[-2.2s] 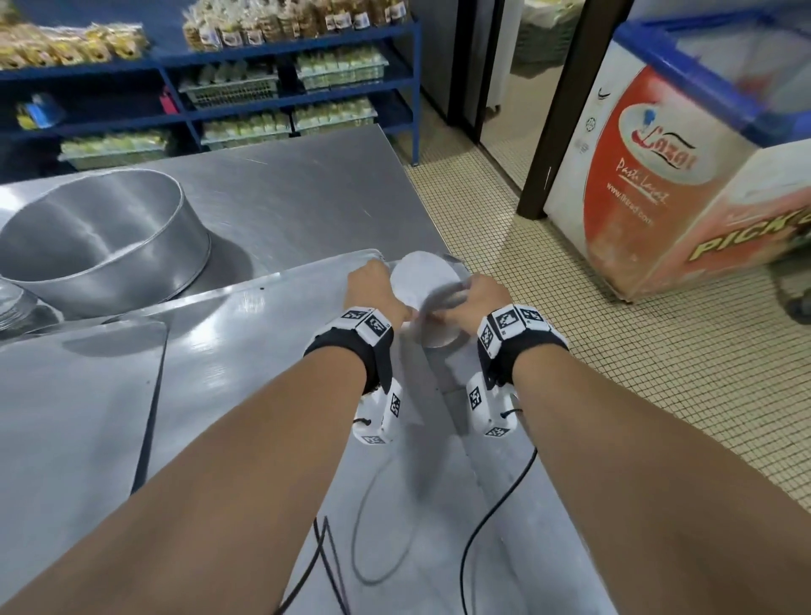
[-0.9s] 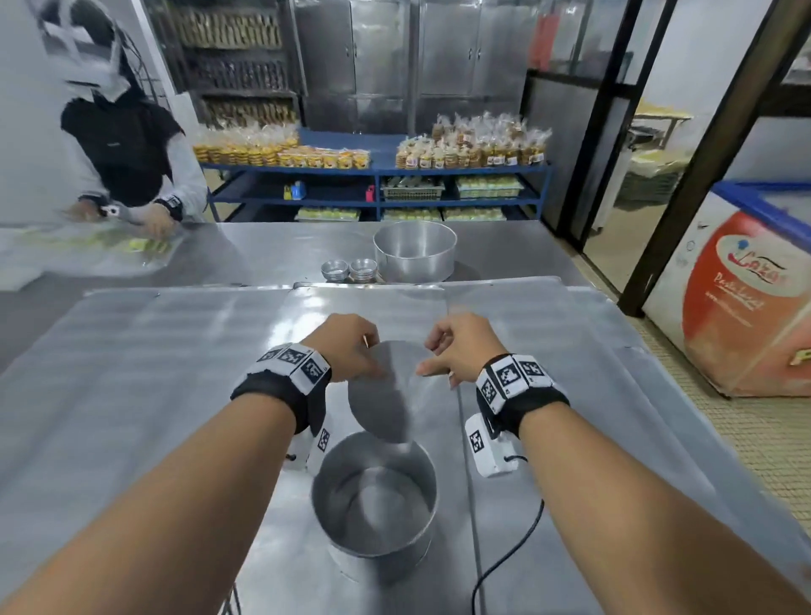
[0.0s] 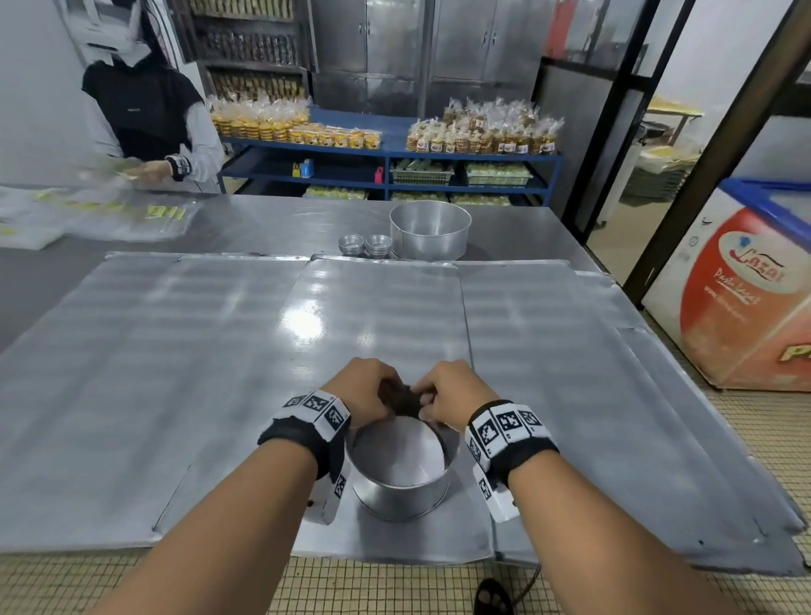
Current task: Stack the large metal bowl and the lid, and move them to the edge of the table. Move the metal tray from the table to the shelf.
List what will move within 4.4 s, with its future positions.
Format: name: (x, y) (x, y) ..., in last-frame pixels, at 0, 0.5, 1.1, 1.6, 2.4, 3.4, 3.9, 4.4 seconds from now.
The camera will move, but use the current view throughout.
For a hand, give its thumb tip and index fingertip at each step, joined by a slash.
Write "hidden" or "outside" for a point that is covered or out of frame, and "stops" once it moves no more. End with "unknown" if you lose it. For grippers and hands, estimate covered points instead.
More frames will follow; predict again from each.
round flat metal lid: (399, 450) (402, 447) (460, 316) (500, 257) (499, 236) hidden hidden hidden
deep round metal bowl: (402, 468) (404, 445) (458, 322) (497, 262) (498, 232) stops
left hand: (388, 407)/(402, 392) (353, 402)/(350, 410) (418, 317)/(420, 306) (477, 276)/(471, 267) (484, 239)/(483, 241) (460, 279)/(447, 282) (393, 410)/(385, 381) (322, 456)/(300, 410)
right hand: (427, 414)/(414, 400) (459, 416)/(449, 419) (492, 344)/(492, 323) (517, 282)/(518, 267) (513, 238)/(515, 244) (483, 271)/(490, 274) (431, 391)/(449, 380) (408, 443)/(465, 416)

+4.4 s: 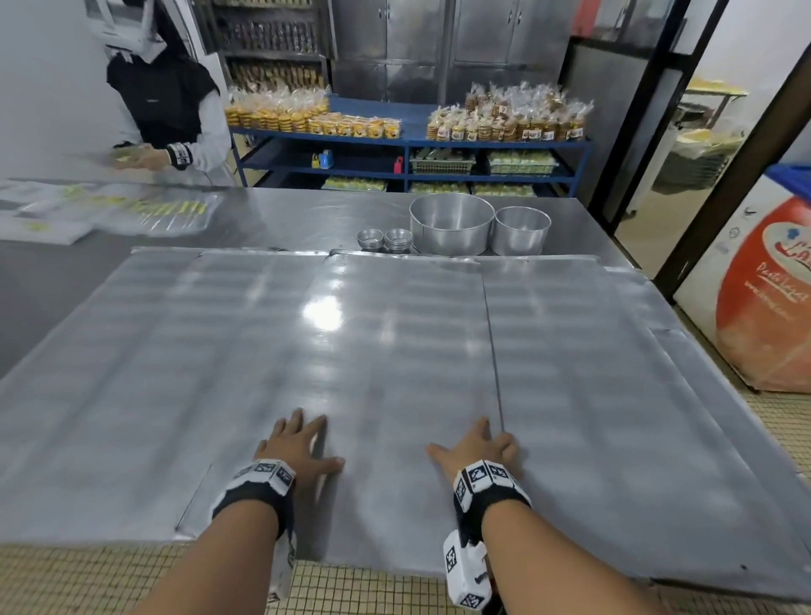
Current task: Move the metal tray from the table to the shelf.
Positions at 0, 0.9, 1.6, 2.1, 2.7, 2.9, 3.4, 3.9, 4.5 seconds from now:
large flat metal tray: (384, 380) (432, 384) (514, 388) (528, 382) (529, 381) (533, 384) (528, 400) (517, 428) (509, 473)
right hand: (429, 449)/(488, 421) (515, 463)/(601, 459) (655, 476)/(730, 471) (687, 463)/(741, 458) (689, 452)/(736, 452) (705, 458)/(758, 454) (723, 483)/(748, 501) (668, 554)/(704, 581) outside

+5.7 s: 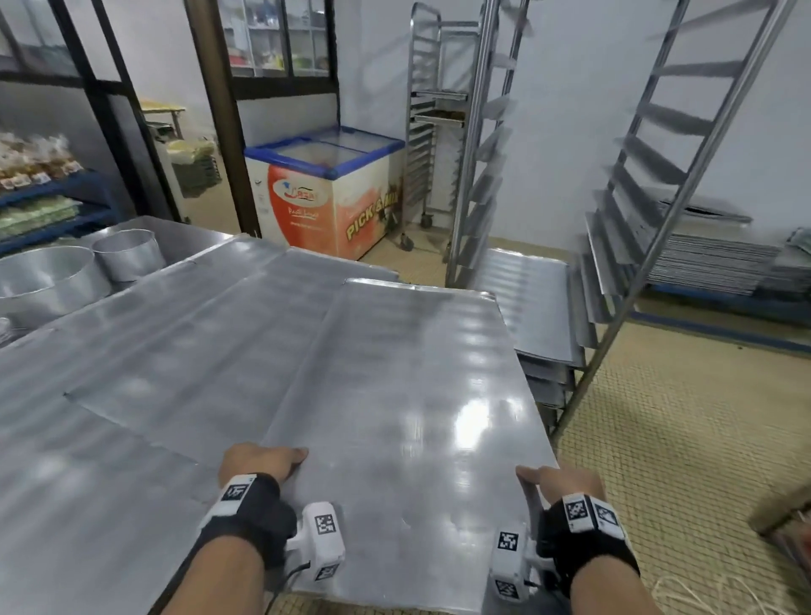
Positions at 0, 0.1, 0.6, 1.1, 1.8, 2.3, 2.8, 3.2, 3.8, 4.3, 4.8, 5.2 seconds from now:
large flat metal tray: (412, 406) (442, 397) (541, 368) (573, 332) (548, 276) (542, 264) (547, 247) (546, 243) (543, 242) (544, 239) (547, 227) (546, 222)
left hand: (310, 454)/(276, 467) (340, 440)/(304, 451) (438, 408)/(406, 418) (467, 382)/(436, 394) (465, 330)/(437, 342) (471, 319)/(449, 334) (480, 299)/(461, 312) (481, 289)/(456, 299) (504, 310)/(480, 297) (478, 324)/(500, 300) (479, 306)/(501, 284) (481, 298)/(502, 278)
right hand: (522, 477)/(546, 491) (541, 470)/(563, 488) (622, 456)/(639, 472) (627, 423)/(654, 437) (597, 362)/(614, 373) (583, 346)/(596, 361) (585, 320)/(599, 335) (585, 309)/(606, 330) (555, 319)/(577, 318) (562, 347)/(558, 314) (562, 323)/(556, 296) (557, 316)/(555, 289)

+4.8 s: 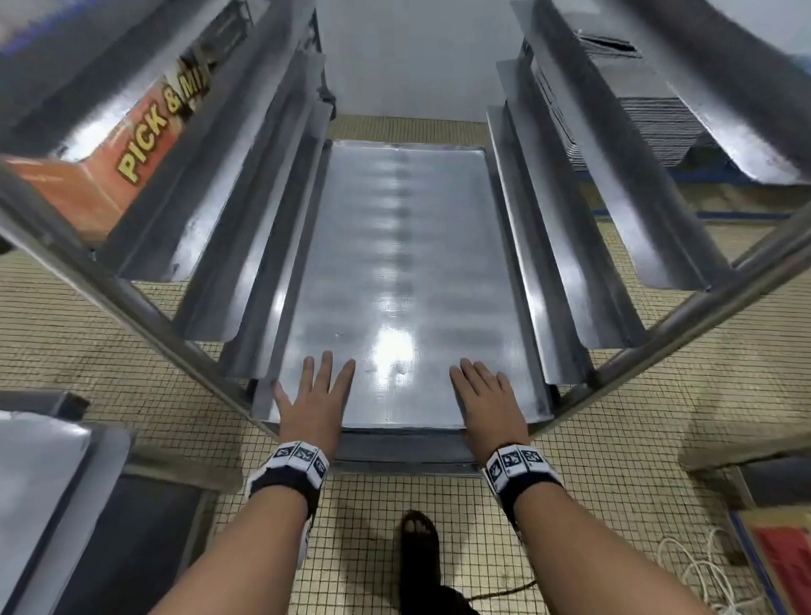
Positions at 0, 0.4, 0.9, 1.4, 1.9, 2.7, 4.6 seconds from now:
large flat metal tray: (405, 269) (406, 234) (376, 273) outside stops
large flat metal tray: (28, 479) (28, 479) (28, 479) (28, 479) outside outside outside
left hand: (312, 419)/(348, 356) (314, 392)/(350, 331) (326, 450)/(326, 385) outside outside outside unknown
right hand: (473, 420)/(455, 363) (463, 395)/(453, 337) (445, 426)/(452, 372) (204, 572)/(218, 533) outside outside outside

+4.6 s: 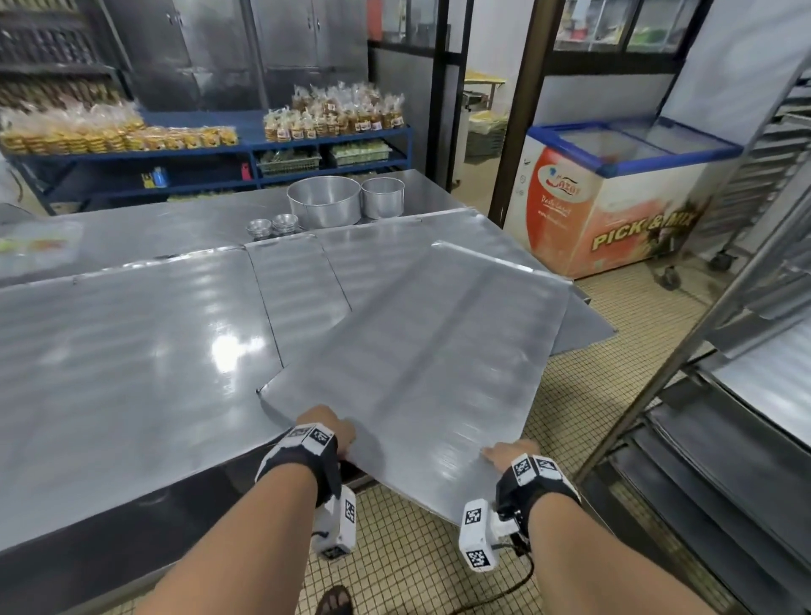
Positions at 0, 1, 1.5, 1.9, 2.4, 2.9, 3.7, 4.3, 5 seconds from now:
large flat metal tray: (437, 361) (443, 354) (410, 357) (354, 372) (254, 401) (170, 395) (132, 367) (140, 361) (140, 363)
left hand: (348, 436)/(339, 448) (366, 371)/(333, 378) (330, 380)/(295, 395) (274, 426)/(231, 455) (167, 488)/(109, 539) (68, 485)/(12, 541) (39, 437)/outside (46, 444)/outside (37, 424)/(22, 419)
right hand: (488, 446)/(498, 452) (516, 450)/(525, 466) (499, 437)/(508, 453) (456, 428)/(466, 438) (379, 418)/(386, 419) (297, 399)/(308, 401) (245, 390)/(260, 394) (244, 376)/(274, 382) (223, 357)/(276, 359)

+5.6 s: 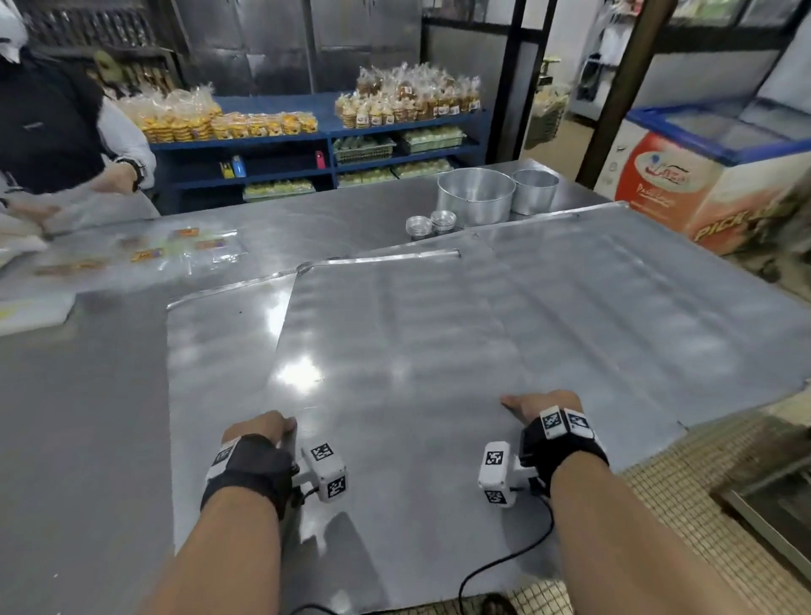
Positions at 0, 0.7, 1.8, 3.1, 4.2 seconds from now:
large flat metal tray: (395, 393) (631, 436) outside outside outside
left hand: (296, 424)/(283, 432) (494, 394)/(471, 389) outside outside outside
right hand: (494, 396)/(529, 411) (808, 572)/outside outside outside outside

